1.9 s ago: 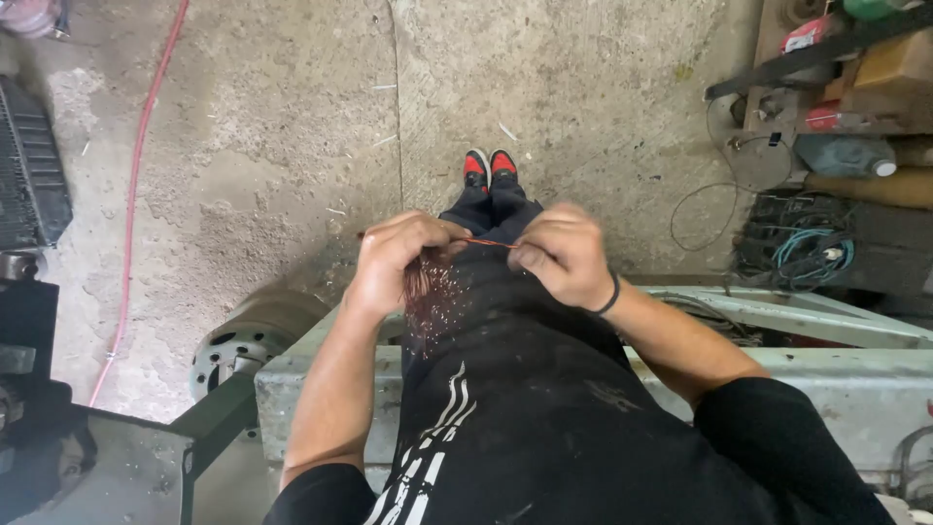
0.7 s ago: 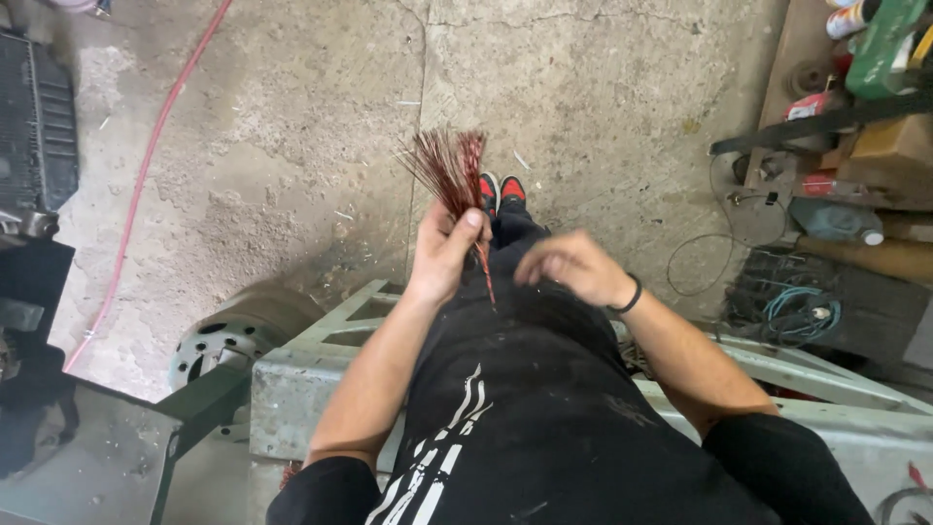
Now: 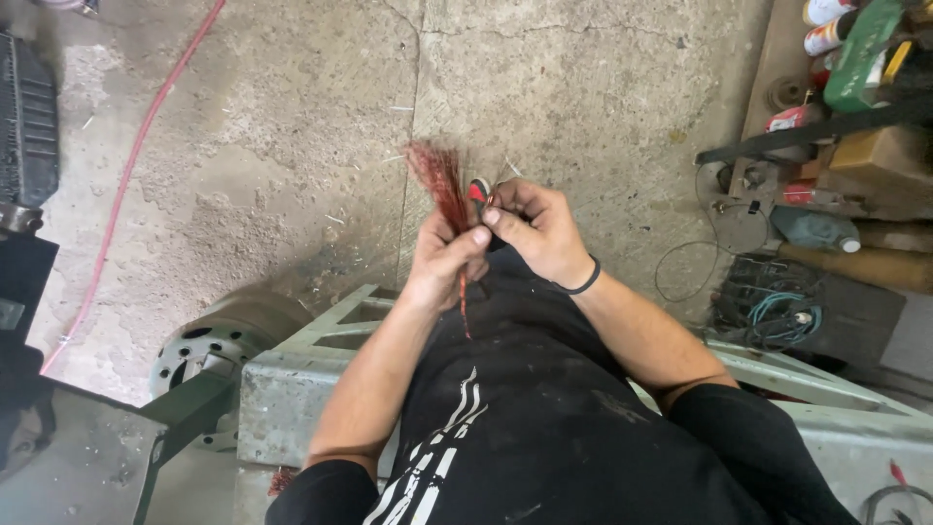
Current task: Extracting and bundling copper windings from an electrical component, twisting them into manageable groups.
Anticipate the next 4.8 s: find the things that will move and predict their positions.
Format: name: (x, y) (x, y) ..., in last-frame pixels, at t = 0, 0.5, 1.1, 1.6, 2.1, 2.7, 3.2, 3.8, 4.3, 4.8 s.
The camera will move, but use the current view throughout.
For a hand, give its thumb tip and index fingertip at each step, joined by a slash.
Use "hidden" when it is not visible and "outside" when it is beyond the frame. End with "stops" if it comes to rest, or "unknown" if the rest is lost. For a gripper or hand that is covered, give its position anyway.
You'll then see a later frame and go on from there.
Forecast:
bundle of copper wire: (455, 213) (437, 224) (438, 226) (438, 226) (436, 226) (456, 232) (449, 229) (459, 234) (465, 232) (456, 231)
left hand: (485, 230)/(479, 222) (472, 240)/(468, 234) (472, 236)/(467, 235) (470, 234)/(464, 233) (469, 233)/(467, 237) (483, 245)/(477, 242) (477, 241)/(473, 242) (486, 246)/(483, 249) (489, 241)/(493, 241) (484, 238)/(478, 222)
right hand: (487, 212)/(487, 206) (490, 225)/(493, 225) (489, 209)/(493, 210) (511, 228)/(507, 200) (505, 205)/(498, 220) (465, 221)/(478, 227) (474, 219)/(481, 219) (470, 223)/(465, 202) (483, 207)/(482, 210) (495, 205)/(492, 207)

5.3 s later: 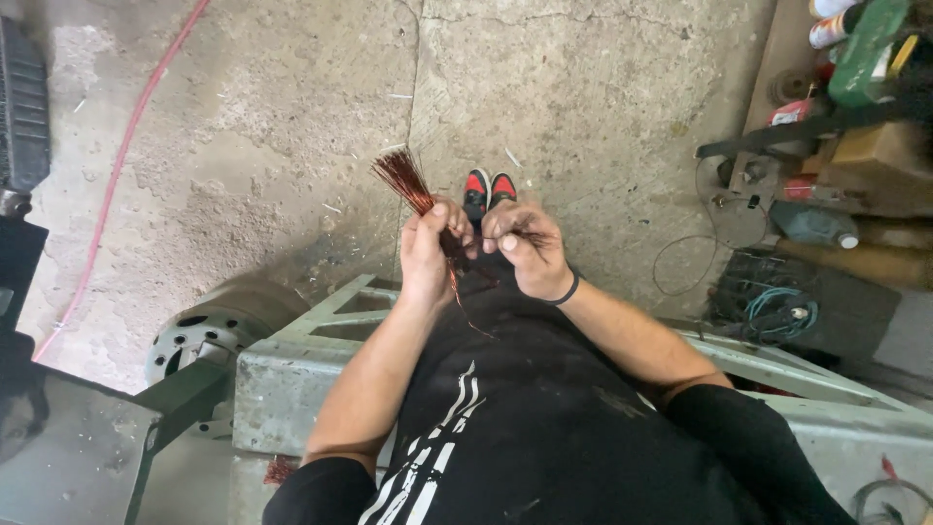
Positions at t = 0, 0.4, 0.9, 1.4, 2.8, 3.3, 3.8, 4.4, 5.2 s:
bundle of copper wire: (434, 222) (427, 217) (428, 228) (445, 236) (449, 256) (445, 245) (438, 241) (436, 237) (419, 216)
left hand: (444, 203)/(456, 225) (437, 198)/(448, 221) (420, 222)/(446, 235) (494, 241)/(477, 220) (475, 253)/(491, 248) (479, 236)/(487, 231) (482, 231)/(485, 235) (483, 225)/(480, 232) (457, 216)/(451, 200)
right hand: (499, 233)/(494, 236) (497, 250)/(489, 244) (515, 197)/(510, 197) (518, 213)/(521, 207) (527, 260)/(525, 249) (527, 253)/(539, 243) (534, 255)/(540, 234) (544, 248)/(544, 247) (541, 253)/(534, 269)

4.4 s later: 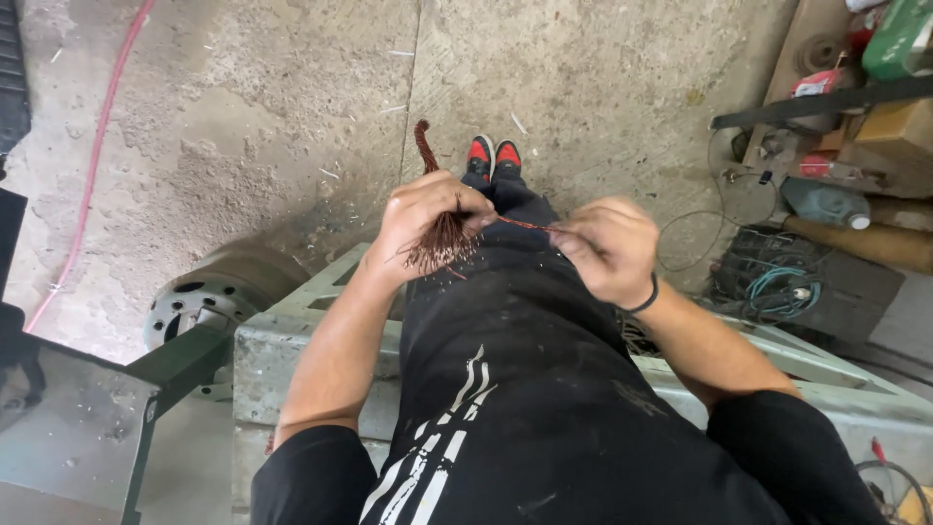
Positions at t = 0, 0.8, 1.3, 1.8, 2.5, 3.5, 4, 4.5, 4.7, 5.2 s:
bundle of copper wire: (442, 222) (423, 195) (450, 205) (469, 207) (470, 217) (468, 221) (470, 216) (466, 214) stops
left hand: (493, 213)/(490, 220) (464, 198)/(458, 180) (500, 225)/(484, 153) (505, 236)/(492, 177) (509, 241)/(500, 230) (503, 239)/(491, 232) (504, 235)/(492, 225) (493, 231)/(491, 224) stops
right hand: (557, 236)/(556, 234) (551, 238)/(543, 254) (516, 220)/(515, 207) (490, 223)/(488, 214) (582, 134)/(590, 137) (507, 216)/(518, 216) (504, 209)/(515, 207) (507, 207)/(510, 208) (505, 207)/(510, 199) (524, 211)/(517, 182)

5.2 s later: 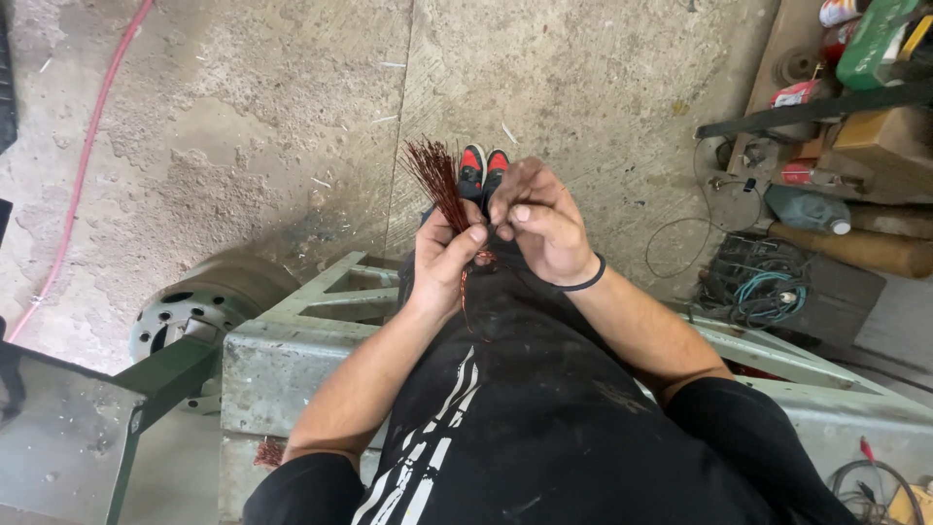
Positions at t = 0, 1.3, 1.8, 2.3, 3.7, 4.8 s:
right hand: (514, 211)/(508, 182) (464, 206)/(464, 190) (469, 200)/(471, 186) (479, 198)/(480, 194) (485, 196)/(490, 196) (483, 195)/(490, 193)

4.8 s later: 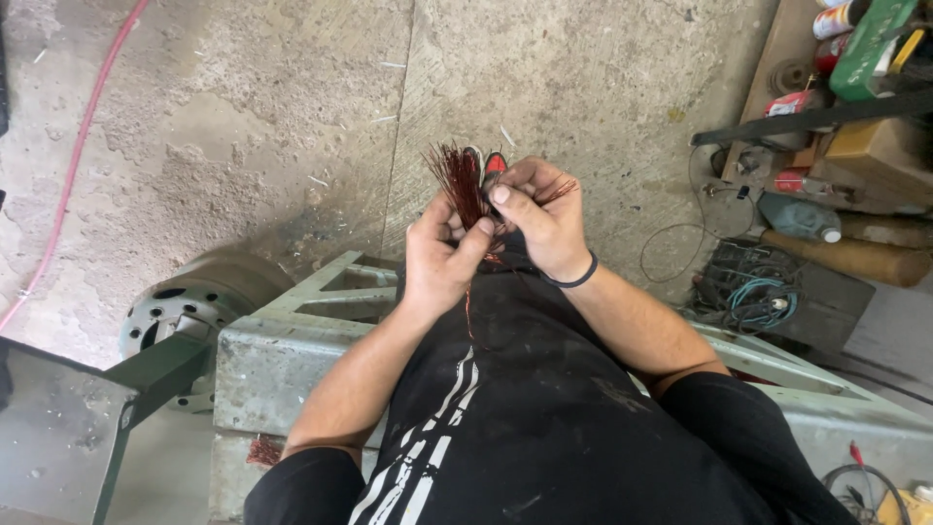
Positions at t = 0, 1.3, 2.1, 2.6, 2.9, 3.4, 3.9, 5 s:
bundle of copper wire: (469, 211) (470, 202) (453, 222) (445, 226) (442, 225) (448, 221) (443, 216) (461, 202)
left hand: (487, 216)/(482, 201) (529, 246)/(529, 194) (507, 262)/(513, 245) (505, 270)/(510, 253) (501, 268)/(506, 251) (502, 260)/(513, 244) (498, 252)/(507, 239) (477, 216)/(481, 221)
right hand: (488, 191)/(495, 189) (521, 202)/(536, 199) (534, 241)/(521, 262) (531, 258)/(519, 266) (515, 287)/(527, 233) (542, 272)/(535, 242) (560, 262)/(549, 250) (518, 204)/(516, 185)

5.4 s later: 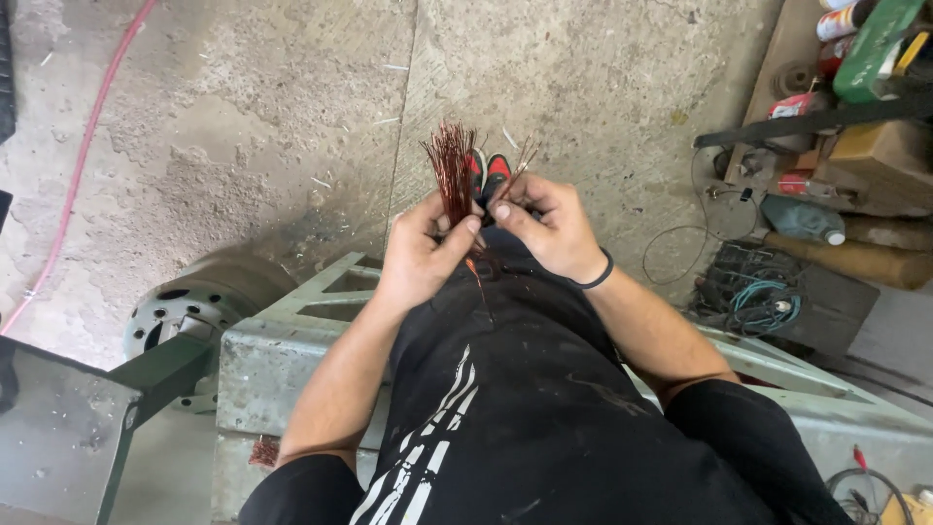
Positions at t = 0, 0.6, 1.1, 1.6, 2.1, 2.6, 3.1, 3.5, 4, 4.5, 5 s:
right hand: (489, 203)/(492, 207) (493, 206)/(498, 202) (497, 202)/(504, 207) (507, 206)/(506, 200) (540, 217)/(508, 149) (520, 190)/(520, 226) (480, 205)/(485, 203) (489, 201)/(494, 203) (505, 195)/(495, 199) (492, 225)/(485, 176) (499, 198)/(501, 196)

